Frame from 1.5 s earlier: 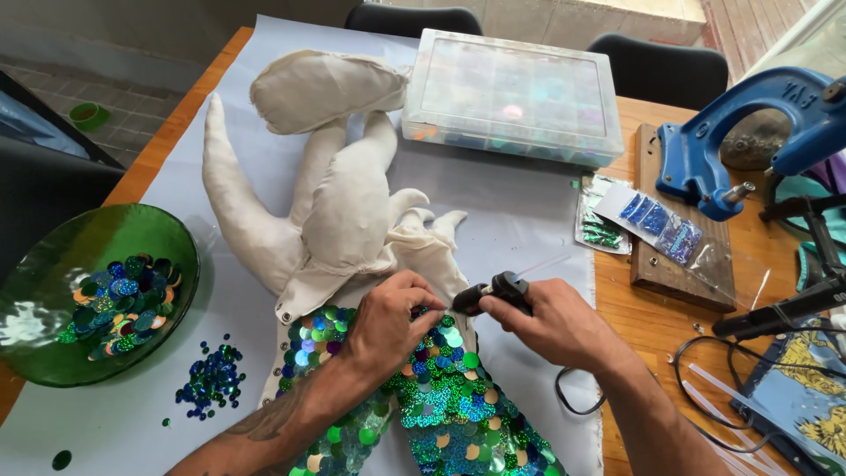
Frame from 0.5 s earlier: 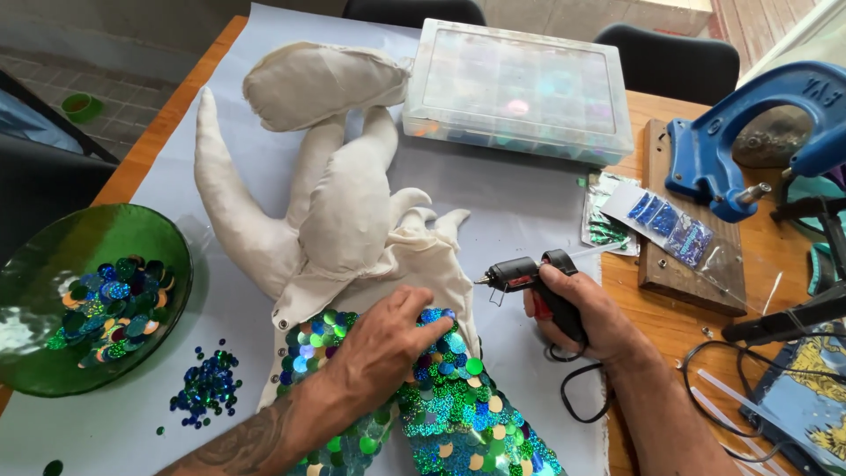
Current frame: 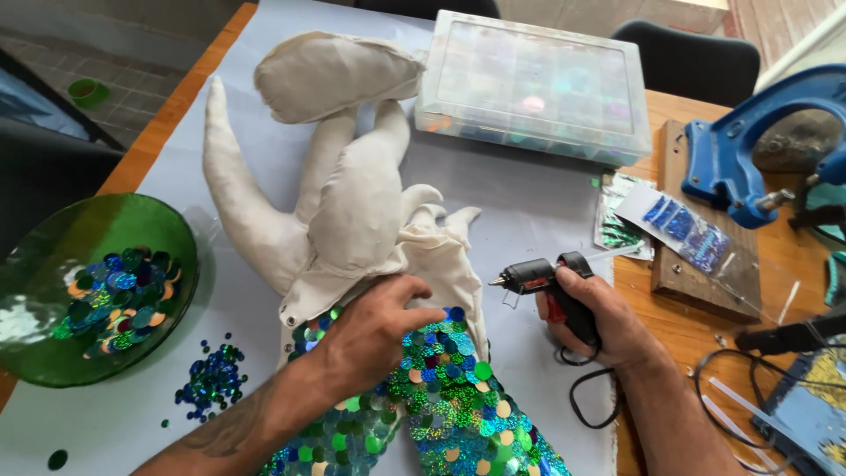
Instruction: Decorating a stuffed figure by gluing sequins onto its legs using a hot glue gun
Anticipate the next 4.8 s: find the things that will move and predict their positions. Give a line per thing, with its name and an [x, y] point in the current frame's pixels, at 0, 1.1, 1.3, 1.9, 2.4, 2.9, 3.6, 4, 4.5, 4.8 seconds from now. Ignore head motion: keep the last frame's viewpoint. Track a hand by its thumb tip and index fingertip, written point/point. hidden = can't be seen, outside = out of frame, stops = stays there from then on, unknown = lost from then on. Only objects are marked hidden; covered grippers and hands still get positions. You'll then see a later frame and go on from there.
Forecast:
black hot glue gun: [553, 283] [553, 282] [565, 275] [565, 275] [563, 274] [548, 276] [542, 278] [539, 280] [537, 282] [533, 284]
left hand: [389, 326]/[442, 314] [432, 321]/[445, 323] [392, 317]/[451, 317] [393, 317]/[448, 321] [305, 340]/[294, 340] [304, 311]/[271, 298] [295, 240]/[228, 183] [283, 219]/[205, 160] [297, 351]/[265, 311] [283, 369]/[272, 333]
right hand: [562, 272]/[545, 321] [569, 271]/[545, 323] [583, 257]/[545, 302] [588, 260]/[545, 309] [578, 275]/[548, 300] [548, 291]/[527, 302] [540, 293]/[521, 304] [535, 295]/[521, 307] [533, 299]/[518, 310] [530, 302]/[515, 312]

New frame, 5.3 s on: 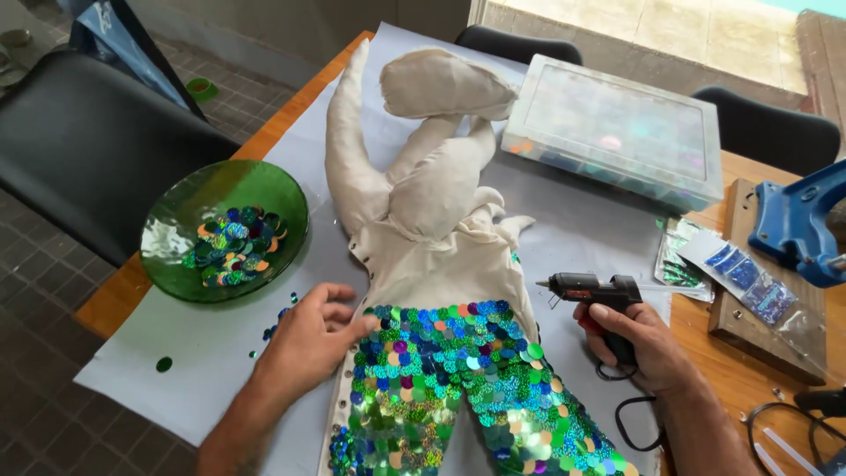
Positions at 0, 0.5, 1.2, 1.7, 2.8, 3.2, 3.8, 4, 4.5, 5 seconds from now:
black hot glue gun: [600, 295] [601, 299] [608, 298] [607, 297] [608, 296] [603, 298] [463, 288] [423, 272] [405, 277] [411, 275]
white stuffed figure with sequined legs: [436, 267] [433, 261] [421, 257] stops
teal glitter sequin: hidden hidden hidden hidden [246, 236] [345, 281] [358, 293] [370, 297] [366, 291] [366, 288]
left hand: [377, 318]/[355, 297] [374, 261]/[343, 233] [225, 286]/[222, 278] [231, 240]/[241, 213] [239, 231]/[241, 228] [336, 297]/[338, 280] [347, 293]/[355, 287] [360, 298]/[365, 287] [357, 287]/[360, 283] [358, 285]/[359, 284]
right hand: [596, 309]/[578, 319] [597, 314]/[577, 321] [602, 309]/[580, 322] [600, 309]/[580, 321] [602, 311]/[579, 319] [592, 316]/[573, 324] [450, 310]/[442, 309] [403, 291]/[436, 319] [385, 284]/[420, 312] [395, 290]/[429, 312]

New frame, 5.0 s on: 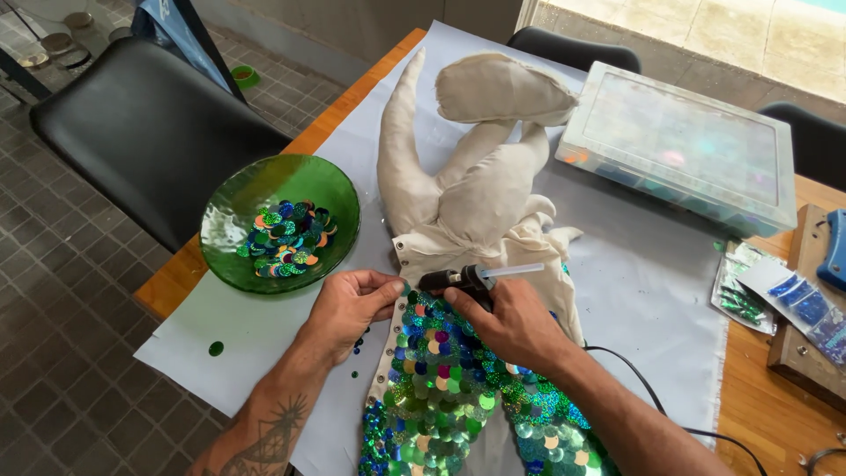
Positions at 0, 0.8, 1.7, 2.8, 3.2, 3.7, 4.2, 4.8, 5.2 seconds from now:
black hot glue gun: [463, 280] [482, 285] [629, 306] [679, 311] [666, 312] [637, 319] [636, 317] [546, 313] [553, 325]
green glitter sequin: hidden hidden hidden hidden hidden hidden [271, 220] [399, 302] [337, 311]
left hand: [403, 284]/[403, 283] [424, 286]/[418, 276] [418, 290]/[383, 280] [414, 292]/[389, 279] [283, 206]/[286, 201] [275, 223]/[272, 214] [269, 210]/[268, 213] [400, 312]/[397, 310] [336, 317]/[340, 312]
right hand: [447, 294]/[478, 319] [463, 299]/[496, 328] [622, 317]/[597, 345] [672, 319]/[637, 337] [659, 319]/[628, 332] [631, 327]/[605, 351] [632, 329]/[605, 342] [531, 327]/[499, 314] [540, 337]/[538, 369]

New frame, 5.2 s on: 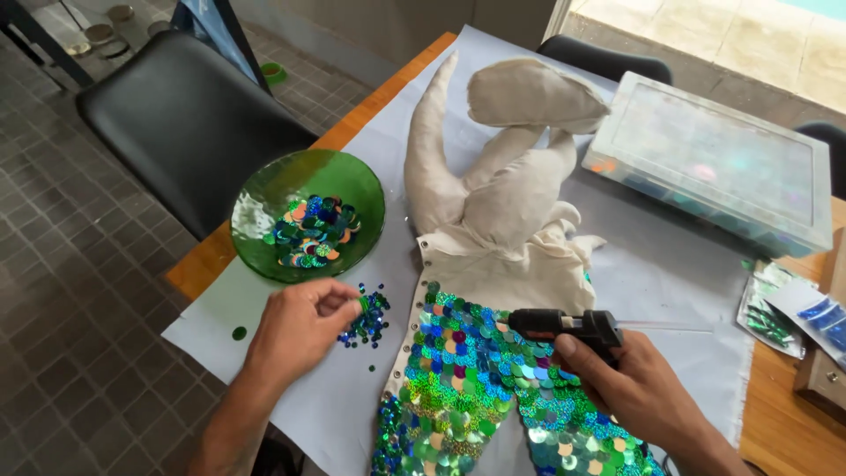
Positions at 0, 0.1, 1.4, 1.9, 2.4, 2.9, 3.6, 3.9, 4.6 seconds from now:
black hot glue gun: [575, 328] [573, 325] [566, 327] [552, 315] [511, 282] [505, 277] [512, 283] [521, 284] [687, 309]
green glitter sequin: [360, 300] [364, 307] hidden [413, 302] [444, 286] [439, 284] [449, 287] stops
left hand: [359, 306]/[362, 301] [362, 316]/[367, 312] [262, 309]/[269, 290] [405, 300]/[408, 301] [438, 289]/[440, 286] [433, 285]/[434, 280] [445, 286]/[438, 278] [446, 288]/[426, 284] [440, 287]/[415, 282]
right hand: [561, 339]/[557, 371] [561, 337]/[561, 372] [555, 338]/[550, 375] [542, 327]/[510, 320] [494, 290]/[511, 327] [481, 288]/[505, 328] [494, 293]/[512, 328] [499, 291]/[511, 324] [683, 318]/[645, 350]

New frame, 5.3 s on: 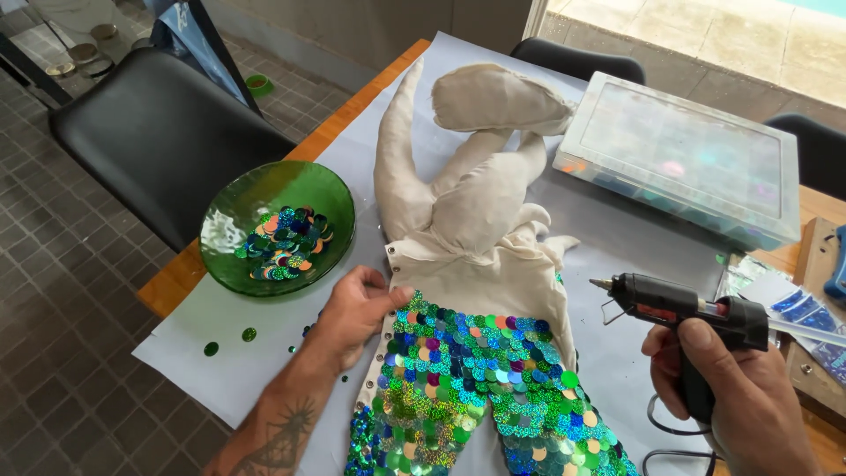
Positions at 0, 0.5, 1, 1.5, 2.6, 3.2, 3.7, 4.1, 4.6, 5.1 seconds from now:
black hot glue gun: [694, 315] [690, 314] [691, 314] [688, 316] [634, 324] [500, 298] [487, 291] [496, 297] [497, 299] [527, 301]
round green sequin: [249, 335] [249, 335] [249, 335] [249, 335] [319, 328] [418, 298] [420, 296] [420, 295] [425, 296] [434, 302]
left hand: [410, 291]/[389, 282] [418, 300]/[383, 295] [418, 307]/[382, 297] [412, 300]/[384, 291] [317, 335]/[320, 325] [416, 299]/[413, 293] [417, 295]/[414, 289] [418, 292]/[413, 286] [424, 297]/[418, 294] [433, 309]/[425, 303]
right hand: [688, 317]/[648, 336] [683, 321]/[644, 331] [685, 321]/[648, 312] [684, 319]/[654, 333] [629, 333]/[604, 354] [476, 308]/[492, 341] [466, 304]/[488, 338] [465, 302]/[484, 333] [466, 306]/[488, 334] [495, 310]/[510, 342]

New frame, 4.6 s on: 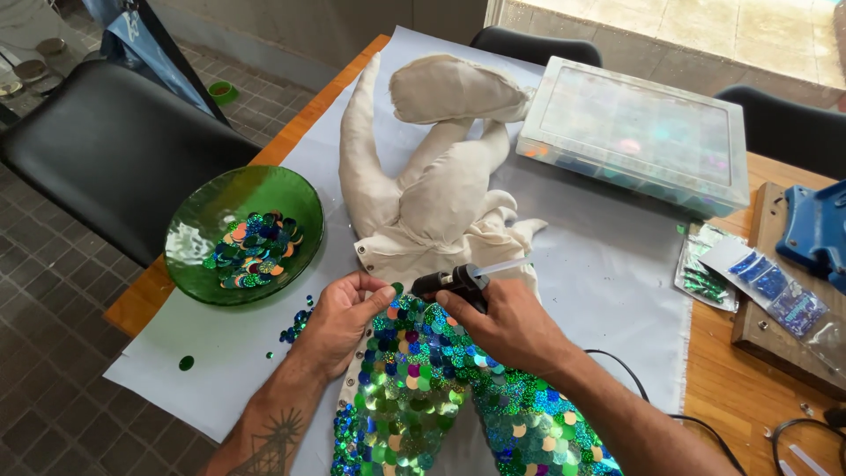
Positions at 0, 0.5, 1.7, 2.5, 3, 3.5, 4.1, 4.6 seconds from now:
black hot glue gun: [456, 282] [486, 281] [615, 304] [622, 311] stops
left hand: [397, 289]/[391, 287] [407, 300]/[398, 295] [374, 286]/[359, 278] [391, 295]/[369, 279] [389, 295]/[367, 279] [401, 299]/[366, 278] stops
right hand: [434, 293]/[458, 319] [462, 295]/[480, 325] [613, 326]/[637, 313] [396, 306]/[404, 292] [405, 304]/[400, 292] [397, 299]/[398, 291] [582, 296]/[594, 262] [642, 332]/[696, 316]

